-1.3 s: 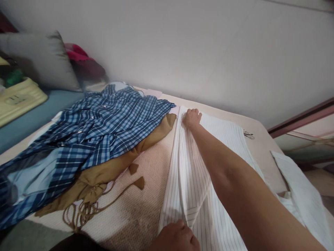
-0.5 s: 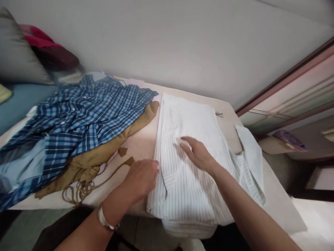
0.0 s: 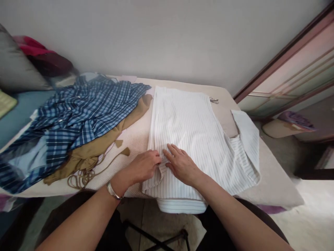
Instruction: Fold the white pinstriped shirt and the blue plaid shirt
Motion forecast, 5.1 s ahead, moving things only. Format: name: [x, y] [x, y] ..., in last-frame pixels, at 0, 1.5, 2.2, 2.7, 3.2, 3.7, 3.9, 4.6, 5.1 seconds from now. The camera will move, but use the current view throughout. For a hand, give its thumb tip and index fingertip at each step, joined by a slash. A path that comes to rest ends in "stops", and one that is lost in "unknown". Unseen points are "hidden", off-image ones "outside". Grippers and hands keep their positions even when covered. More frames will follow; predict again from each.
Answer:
left hand: [156, 163]/[158, 167] [154, 164]/[155, 164] [154, 165]/[155, 163] [154, 164]/[156, 163] [151, 155]/[153, 156] [150, 155]/[148, 158] [151, 156]/[148, 159] [151, 153]/[150, 155] [152, 146]/[155, 139]
right hand: [169, 163]/[162, 150] [161, 172]/[163, 151] [161, 172]/[163, 151] [161, 172]/[163, 151] [161, 171]/[163, 150] [164, 181]/[157, 177] [165, 181]/[160, 182] [165, 183]/[159, 181] [165, 185]/[160, 181]

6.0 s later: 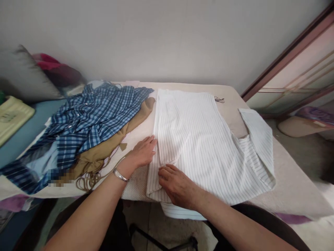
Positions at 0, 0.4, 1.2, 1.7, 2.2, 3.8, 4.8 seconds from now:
white pinstriped shirt: [199, 149] [199, 148] [200, 147] [199, 147] [199, 150] [200, 150] [191, 147]
left hand: [153, 151]/[156, 141] [147, 145]/[153, 140] [148, 146]/[152, 144] [151, 146]/[156, 143] [153, 146]/[157, 143] [175, 129]/[174, 120] [264, 182]/[250, 176]
right hand: [167, 186]/[164, 188] [154, 189]/[155, 191] [150, 192]/[153, 194] [150, 194]/[152, 194] [149, 198]/[152, 194] [148, 189]/[153, 188] [267, 123]/[264, 125]

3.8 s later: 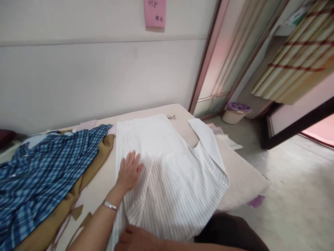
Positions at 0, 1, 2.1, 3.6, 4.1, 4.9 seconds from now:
white pinstriped shirt: [164, 176] [160, 173] [156, 175] [152, 185] [150, 180] [147, 180]
left hand: [137, 163]/[135, 153] [214, 191]/[206, 186] unknown
right hand: outside [204, 131]/[204, 132] [165, 125]/[163, 122] [203, 198]/[204, 185] [202, 211]/[203, 198] [207, 220]/[204, 211]

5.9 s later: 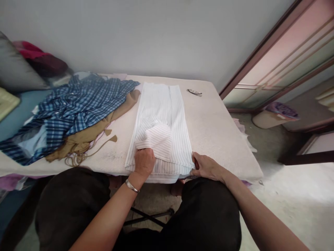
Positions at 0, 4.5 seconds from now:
right hand: [193, 172]/[196, 164] [172, 103]/[172, 102]

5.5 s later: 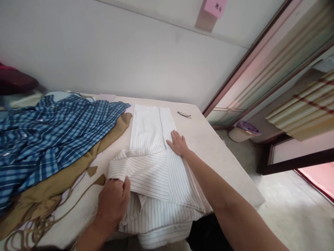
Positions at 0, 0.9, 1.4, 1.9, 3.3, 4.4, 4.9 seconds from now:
left hand: [127, 176]/[124, 189] [127, 177]/[124, 186] [126, 177]/[121, 183] [123, 167]/[125, 166] [116, 164]/[122, 165] [147, 145]/[143, 141] [153, 138]/[151, 135]
right hand: [167, 139]/[171, 132] [174, 165]/[174, 153] [176, 181]/[179, 166] [173, 183]/[177, 165] [161, 174]/[160, 173] [171, 159]/[172, 167] [176, 178]/[175, 173]

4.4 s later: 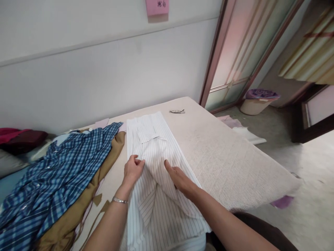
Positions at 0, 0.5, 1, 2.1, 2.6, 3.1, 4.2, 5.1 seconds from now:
white pinstriped shirt: [156, 178] [157, 177] [154, 174] [157, 165] [157, 164] [154, 162] [156, 176] [155, 171]
left hand: [143, 160]/[138, 156] [144, 152]/[143, 148] [161, 197]/[165, 188] unknown
right hand: [164, 170]/[168, 176] [177, 187]/[175, 182] [169, 166]/[176, 167] [157, 122]/[158, 124] [155, 122]/[156, 123] [146, 134]/[149, 127] [180, 178]/[185, 178] [185, 183]/[182, 180]

